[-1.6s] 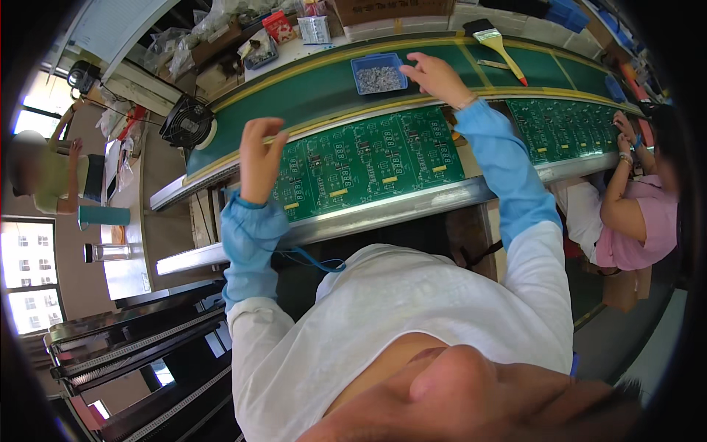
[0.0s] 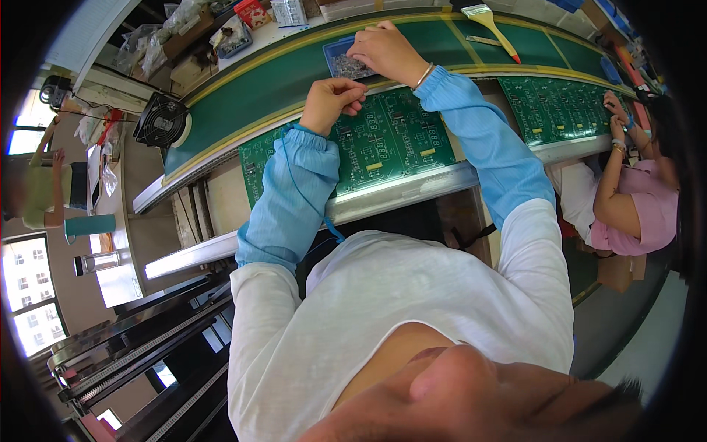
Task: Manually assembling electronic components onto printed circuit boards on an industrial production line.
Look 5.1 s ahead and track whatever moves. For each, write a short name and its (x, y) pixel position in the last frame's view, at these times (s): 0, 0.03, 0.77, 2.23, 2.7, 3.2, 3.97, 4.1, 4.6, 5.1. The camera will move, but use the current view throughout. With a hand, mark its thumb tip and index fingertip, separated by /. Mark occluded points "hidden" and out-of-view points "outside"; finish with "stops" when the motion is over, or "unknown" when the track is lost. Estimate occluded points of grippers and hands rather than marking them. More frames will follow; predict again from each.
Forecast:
left hand: (361, 91)/(365, 88) (362, 92)/(365, 88) (372, 97)/(367, 97) (364, 93)/(361, 92) (324, 86)/(320, 83) (254, 103)/(250, 104) (259, 93)/(252, 96) (263, 95)/(255, 99) (252, 106)/(251, 113) (249, 107)/(244, 120)
right hand: (354, 58)/(354, 57) (357, 57)/(356, 56) (426, 68)/(425, 64) (424, 87)/(422, 83) (431, 87)/(428, 79) (453, 51)/(456, 51) (452, 46)/(452, 49) (453, 42)/(455, 46) (446, 41)/(446, 44) (441, 44)/(441, 48)

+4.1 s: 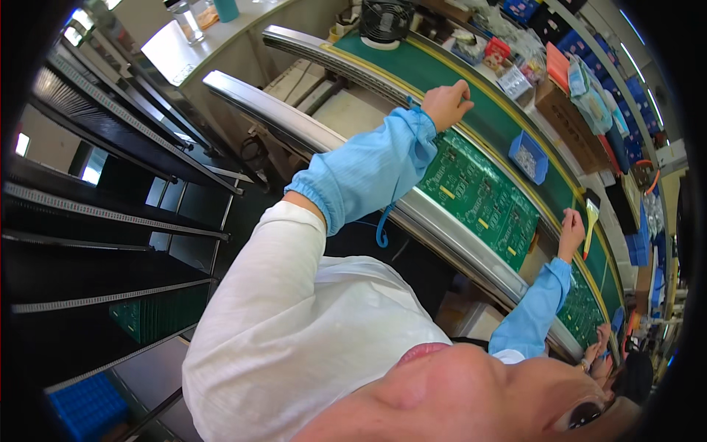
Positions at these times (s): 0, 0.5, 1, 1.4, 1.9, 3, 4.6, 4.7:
left hand: (470, 104)/(462, 98) (455, 98)/(448, 99) (453, 95)/(440, 97) (458, 99)/(444, 99) (459, 102)/(444, 102) (455, 99)/(455, 102) (523, 157)/(522, 153) (521, 157)/(520, 154)
right hand: (569, 211)/(566, 214) (568, 207)/(565, 208) (565, 205)/(561, 207) (568, 207)/(565, 209) (569, 208)/(565, 211) (565, 210)/(567, 221) (530, 169)/(531, 163) (530, 170)/(530, 164)

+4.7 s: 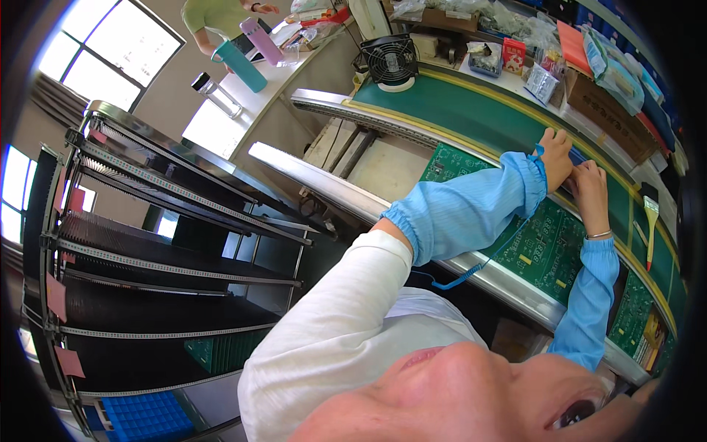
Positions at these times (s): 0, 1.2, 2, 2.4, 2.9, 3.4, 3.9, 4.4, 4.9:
left hand: (560, 169)/(559, 165) (550, 150)/(550, 150) (547, 190)/(547, 190) (549, 201)/(548, 200) (546, 195)/(551, 196) (543, 200)/(545, 201) (541, 205)/(544, 204) stops
right hand: (571, 182)/(570, 175) (557, 163)/(557, 154) (577, 215)/(578, 210) (574, 230)/(577, 227) (570, 234)/(575, 231) (553, 167)/(552, 157) (561, 167)/(561, 165) (595, 206)/(598, 200) (592, 213)/(594, 205)

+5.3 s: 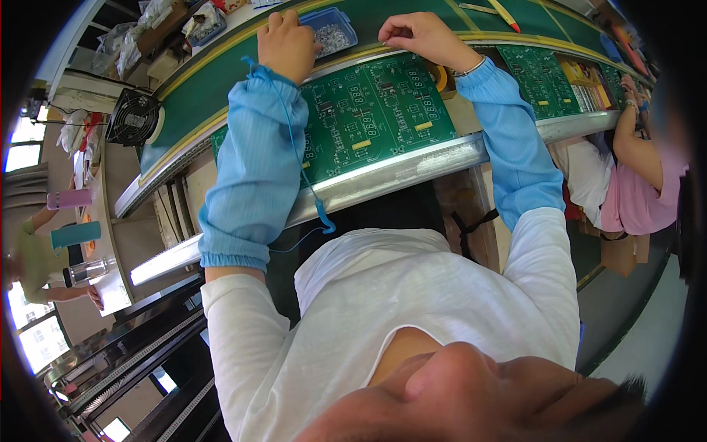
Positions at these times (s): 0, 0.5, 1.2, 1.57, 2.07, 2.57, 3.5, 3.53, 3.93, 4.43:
green printed circuit board panel: (261, 149) (261, 149) (261, 149) (261, 149) (261, 149) (261, 149) (269, 152) (269, 151) (287, 141) (355, 118)
left hand: (314, 43)/(311, 34) (323, 39)/(321, 34) (320, 43)/(319, 41) (313, 82)/(317, 79) (328, 84)/(324, 84) (333, 85)/(324, 86) (259, 161)/(242, 149) (256, 169)/(238, 158) (308, 160)/(283, 136) (312, 62)/(303, 54)
right hand: (387, 41)/(383, 37) (400, 64)/(404, 58) (400, 65)/(403, 60) (400, 68)/(401, 59) (394, 53)/(395, 46) (392, 54)/(395, 48) (392, 47)/(393, 43) (392, 47)/(392, 43) (337, 29)/(333, 24) (337, 17)/(339, 6)

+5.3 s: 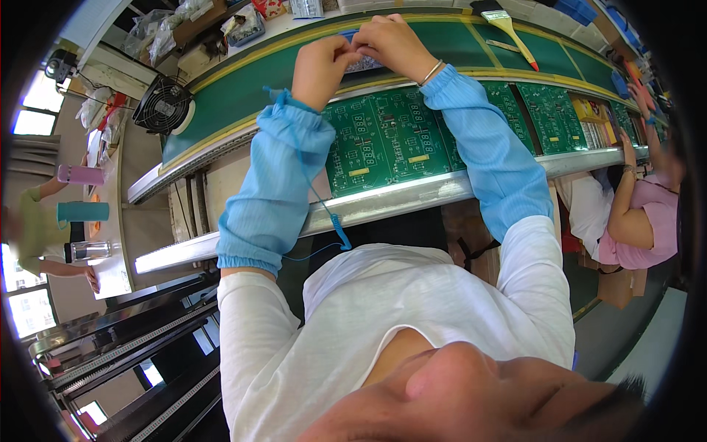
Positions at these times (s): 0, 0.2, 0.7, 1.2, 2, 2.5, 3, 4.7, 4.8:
left hand: (352, 56)/(348, 52) (353, 76)/(354, 77) (358, 96)/(358, 95) (360, 98)/(359, 95) (360, 99)/(360, 97) (357, 96)/(358, 98) (358, 95)/(357, 98) (354, 60)/(349, 57) (350, 74)/(346, 71)
right hand: (360, 51)/(358, 47) (367, 50)/(362, 42) (415, 67)/(413, 60) (421, 68)/(422, 63) (418, 77)/(418, 72) (418, 80)/(417, 75) (417, 82)/(416, 77) (418, 88)/(415, 85) (421, 89)/(417, 85)

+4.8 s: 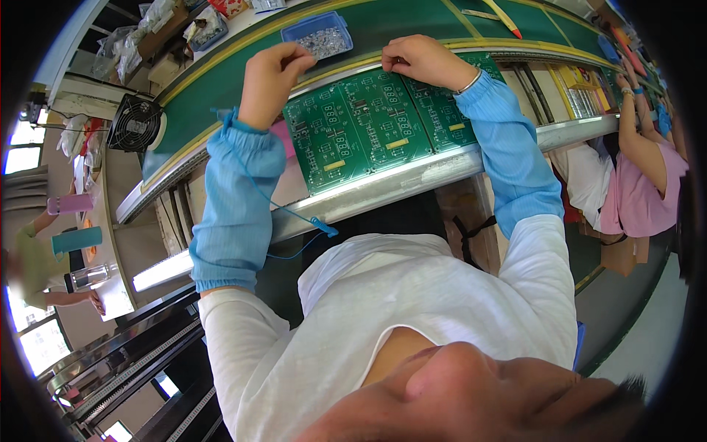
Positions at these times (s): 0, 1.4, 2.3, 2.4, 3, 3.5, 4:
left hand: (312, 63)/(308, 61) (310, 98)/(308, 93) (316, 104)/(314, 102) (309, 66)/(305, 64) (313, 44)/(308, 41) (306, 49)/(305, 47) (288, 87)/(292, 83)
right hand: (393, 68)/(389, 65) (330, 41)/(331, 37) (371, 56)/(365, 52) (370, 59)/(365, 56) (368, 80)/(369, 75) (367, 83)/(369, 80) (343, 59)/(340, 53)

